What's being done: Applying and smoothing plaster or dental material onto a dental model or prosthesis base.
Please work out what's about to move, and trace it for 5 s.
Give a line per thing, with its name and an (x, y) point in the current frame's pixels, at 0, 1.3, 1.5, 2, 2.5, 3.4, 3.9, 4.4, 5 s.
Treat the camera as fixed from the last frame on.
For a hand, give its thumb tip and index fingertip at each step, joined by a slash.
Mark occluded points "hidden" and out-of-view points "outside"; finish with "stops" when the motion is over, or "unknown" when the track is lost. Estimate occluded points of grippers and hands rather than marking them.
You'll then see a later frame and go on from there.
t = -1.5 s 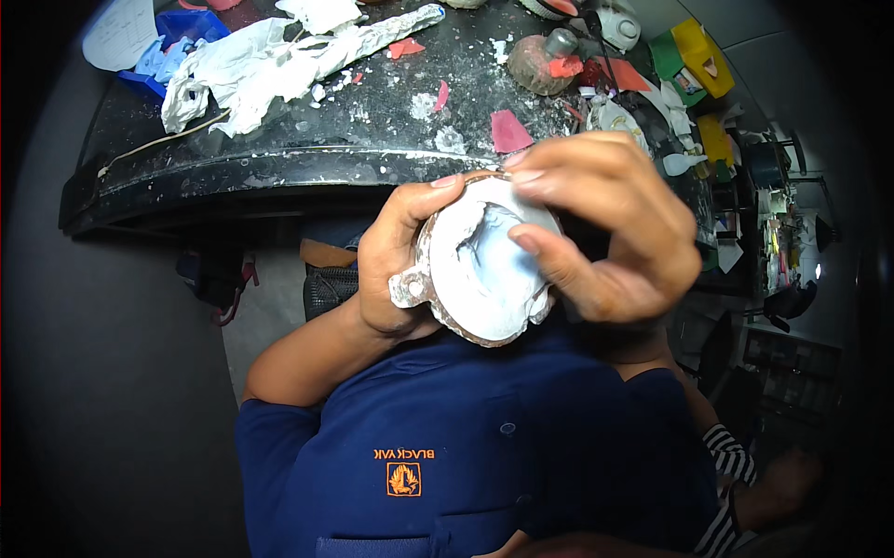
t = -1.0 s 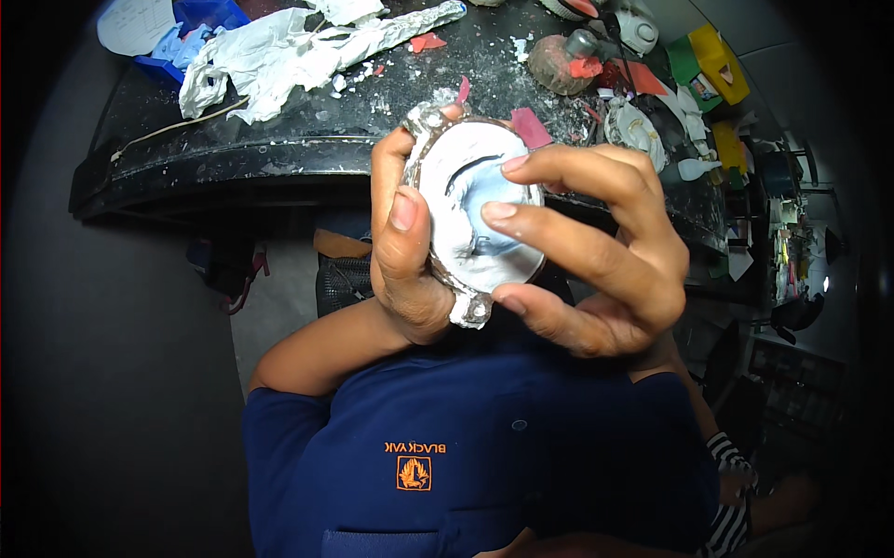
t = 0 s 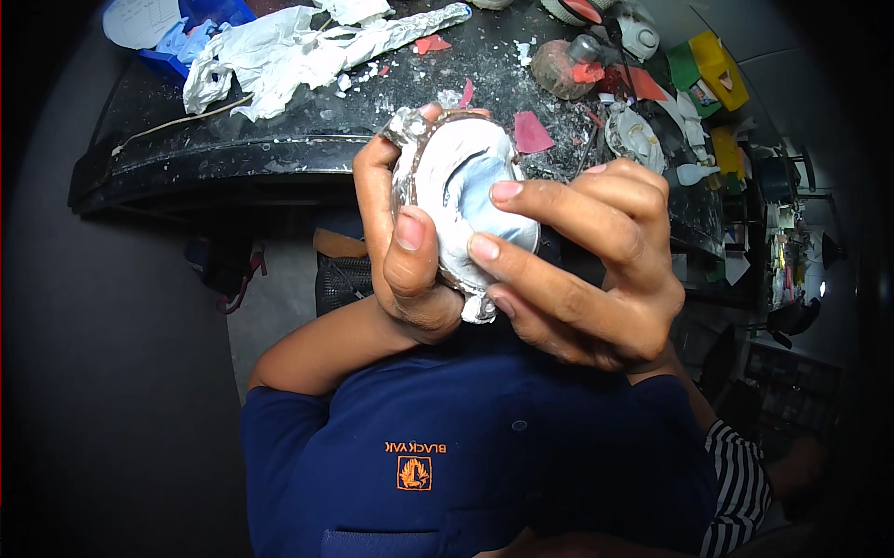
metal dental flask with white plaster and blue model: (468, 206) (449, 199) (448, 198) (448, 198) (448, 197) (420, 201) (436, 224) (434, 219) (427, 224)
left hand: (387, 219)/(418, 101) (386, 229)/(389, 104) (381, 230)/(390, 105) unknown
right hand: (516, 288)/(493, 249) (509, 290)/(480, 244) (512, 291)/(489, 249) (501, 286)/(478, 238) (495, 277)/(473, 231) (515, 304)/(570, 270) (492, 312)/(492, 285) (470, 347)/(472, 291) (544, 241)/(556, 140)

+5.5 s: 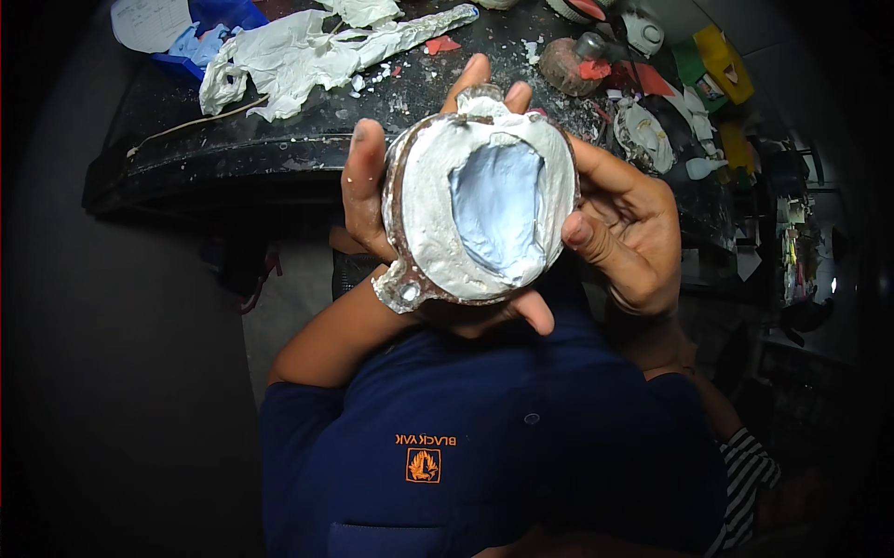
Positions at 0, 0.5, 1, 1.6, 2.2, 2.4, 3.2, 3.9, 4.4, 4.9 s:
metal dental flask with white plaster and blue model: (482, 204) (489, 213) (483, 210) (486, 210) (482, 208) (477, 209) (485, 305) (459, 212) (457, 181) (476, 182)
small white fragment: hidden hidden hidden hidden hidden hidden (732, 203) (688, 181) (721, 161) (663, 161)
left hand: (326, 135)/(470, 71) (389, 162)/(418, 104) (412, 191)/(411, 134) (383, 198)/(423, 141) (528, 346)/(396, 126) (517, 356)/(400, 120) (305, 285)/(536, 161) (277, 176)/(465, 100) (425, 361)/(407, 106) (489, 345)/(382, 106)
right hand: (565, 226)/(541, 126) (569, 280)/(584, 210) (552, 287)/(548, 251) (554, 286)/(556, 250) (566, 248)/(564, 223) (566, 269)/(559, 234) (742, 210)/(714, 177) (702, 183)/(686, 165) (731, 169)/(720, 158) (662, 162)/(662, 165)

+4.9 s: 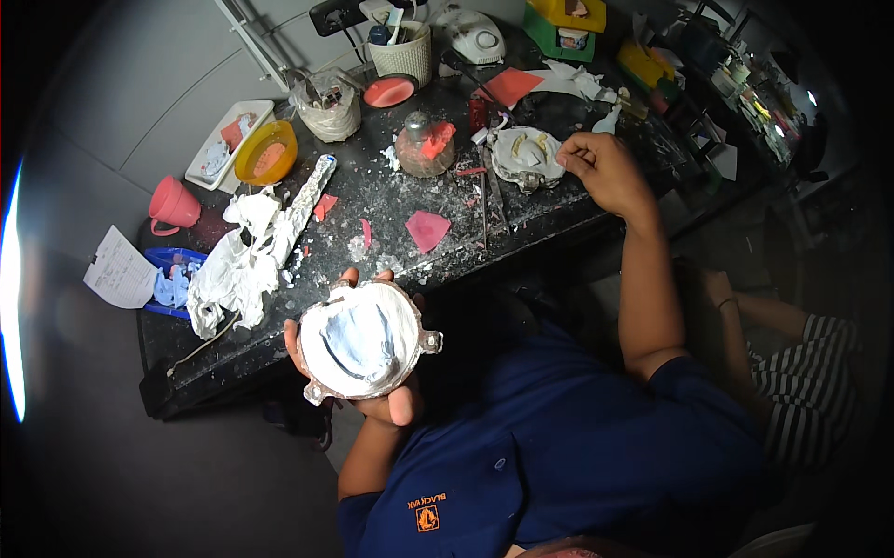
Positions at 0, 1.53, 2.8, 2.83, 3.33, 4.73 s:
metal dental flask with white plaster and blue model: (360, 339) (360, 335) (371, 352) (371, 352) (369, 353) (342, 406)
flat metal carving tool: (496, 193) (503, 179) (488, 357) (487, 356) (487, 347) (501, 260)
left hand: (405, 443)/(291, 313) (403, 410)/(295, 305) (274, 383)/(314, 281) (276, 383)/(316, 279) (287, 380)/(321, 277) (313, 520)/(280, 333)
right hand: (560, 158)/(563, 160) (524, 206)/(525, 197) (436, 376)/(426, 367) (437, 376)/(427, 367) (438, 375)/(428, 366) (494, 270)/(493, 267)

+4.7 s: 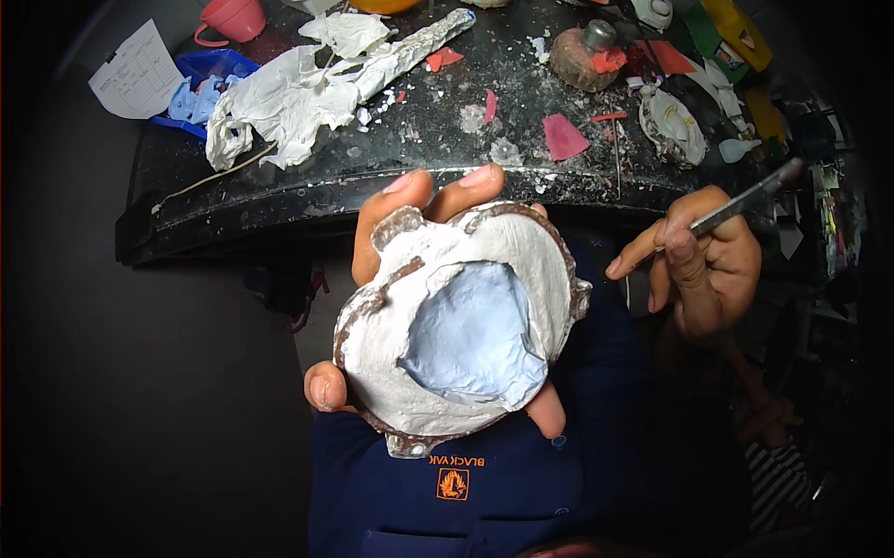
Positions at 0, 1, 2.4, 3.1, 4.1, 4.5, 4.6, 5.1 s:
metal dental flask with white plaster and blue model: (458, 324) (470, 240) (467, 220) (468, 217) (460, 218) (464, 218) (467, 218) (492, 218)
flat metal carving tool: (705, 223) (631, 156) stops
left hand: (322, 473)/(412, 165) (529, 351)/(338, 192) (513, 343)/(355, 162) (515, 363)/(371, 183) (507, 353)/(358, 185) (518, 341)/(362, 177) (523, 337)/(363, 174) (555, 334)/(386, 156)
right hand: (687, 227)/(671, 221) (693, 149)/(699, 154) (720, 148)/(723, 150) (775, 172)/(776, 174) (774, 174)/(776, 174) (779, 178)/(781, 178) (779, 177)/(781, 177) (674, 206)/(681, 192)

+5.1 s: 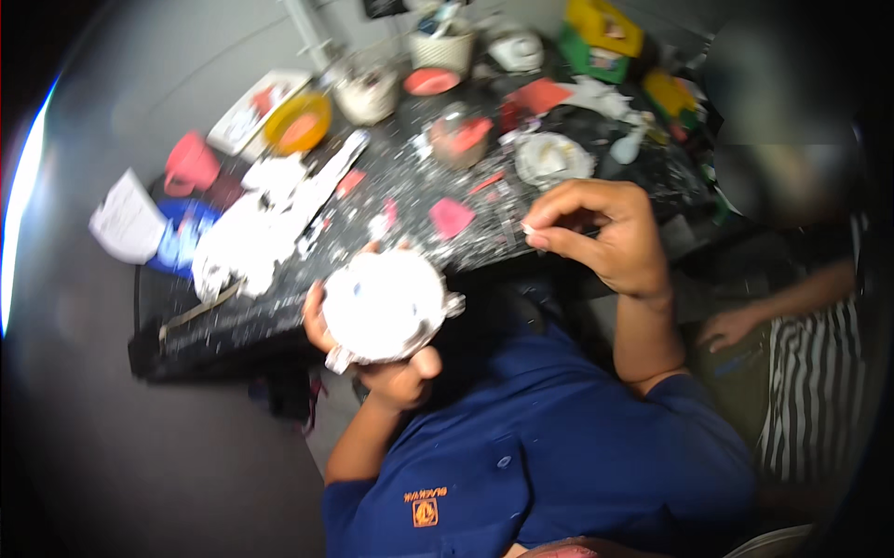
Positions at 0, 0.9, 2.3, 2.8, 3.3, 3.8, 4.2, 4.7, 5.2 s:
metal dental flask with white plaster and blue model: (384, 304) (397, 308) hidden (395, 307) (393, 308) (393, 307) (396, 304) (405, 304) (402, 295)
left hand: (449, 373)/(312, 278) (460, 386)/(341, 264) unknown
right hand: (539, 238)/(539, 224) (447, 341)/(436, 324) (442, 339)/(435, 316) (445, 342)/(435, 320) (445, 343)/(426, 319) (447, 338)/(434, 319) (448, 343)/(437, 330) (441, 346)/(435, 327) (438, 354)/(432, 336)

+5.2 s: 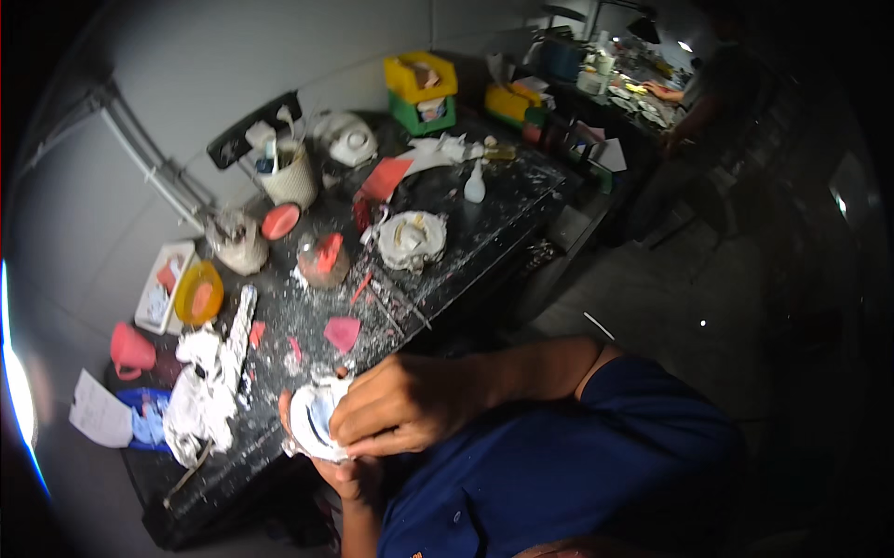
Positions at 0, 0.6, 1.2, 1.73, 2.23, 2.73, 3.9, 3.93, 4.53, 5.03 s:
left hand: (342, 484)/(287, 389) (339, 487)/(285, 390) (334, 476)/(291, 388) (342, 469)/(289, 389) (364, 458)/(289, 391) (359, 461)/(289, 391) (353, 458)/(287, 391) stops

